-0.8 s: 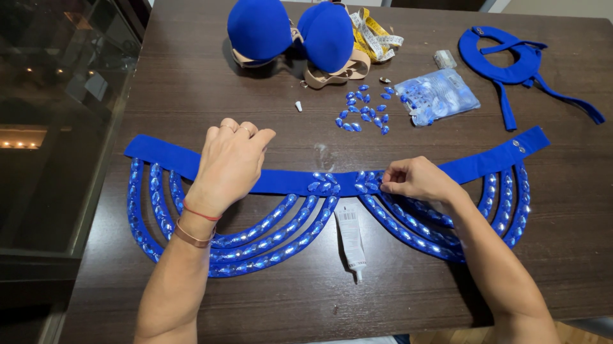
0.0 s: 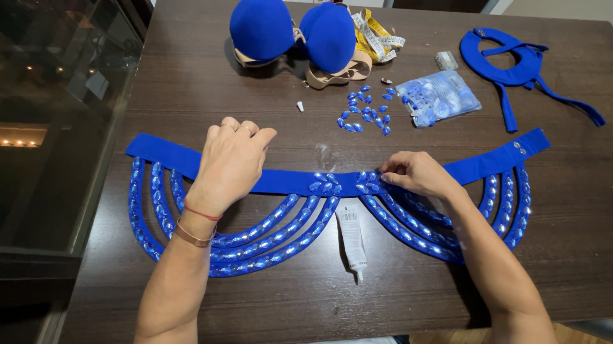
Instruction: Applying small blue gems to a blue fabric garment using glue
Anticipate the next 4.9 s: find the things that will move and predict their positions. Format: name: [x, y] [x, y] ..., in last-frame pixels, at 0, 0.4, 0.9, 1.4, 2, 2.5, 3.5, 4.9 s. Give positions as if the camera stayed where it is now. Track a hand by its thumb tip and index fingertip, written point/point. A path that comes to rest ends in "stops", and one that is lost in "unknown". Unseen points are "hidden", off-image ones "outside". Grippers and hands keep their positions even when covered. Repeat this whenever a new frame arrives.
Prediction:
white glue tube: [351, 239] [351, 239] [351, 239] [351, 239] [351, 239] [350, 234] [373, 256] [434, 137]
left hand: [263, 147]/[270, 140] [262, 147]/[269, 139] [262, 147]/[268, 139] [264, 147]/[270, 136] [253, 154]/[249, 160] [318, 246]/[301, 185] [312, 254]/[293, 188] [252, 193]/[258, 174]
right hand: [384, 179]/[381, 172] [372, 179]/[370, 173] [368, 177]/[366, 170] [376, 171]/[371, 157] [436, 181]/[445, 181] [338, 256]/[344, 225] [391, 281]/[377, 244] [440, 186]/[435, 172]

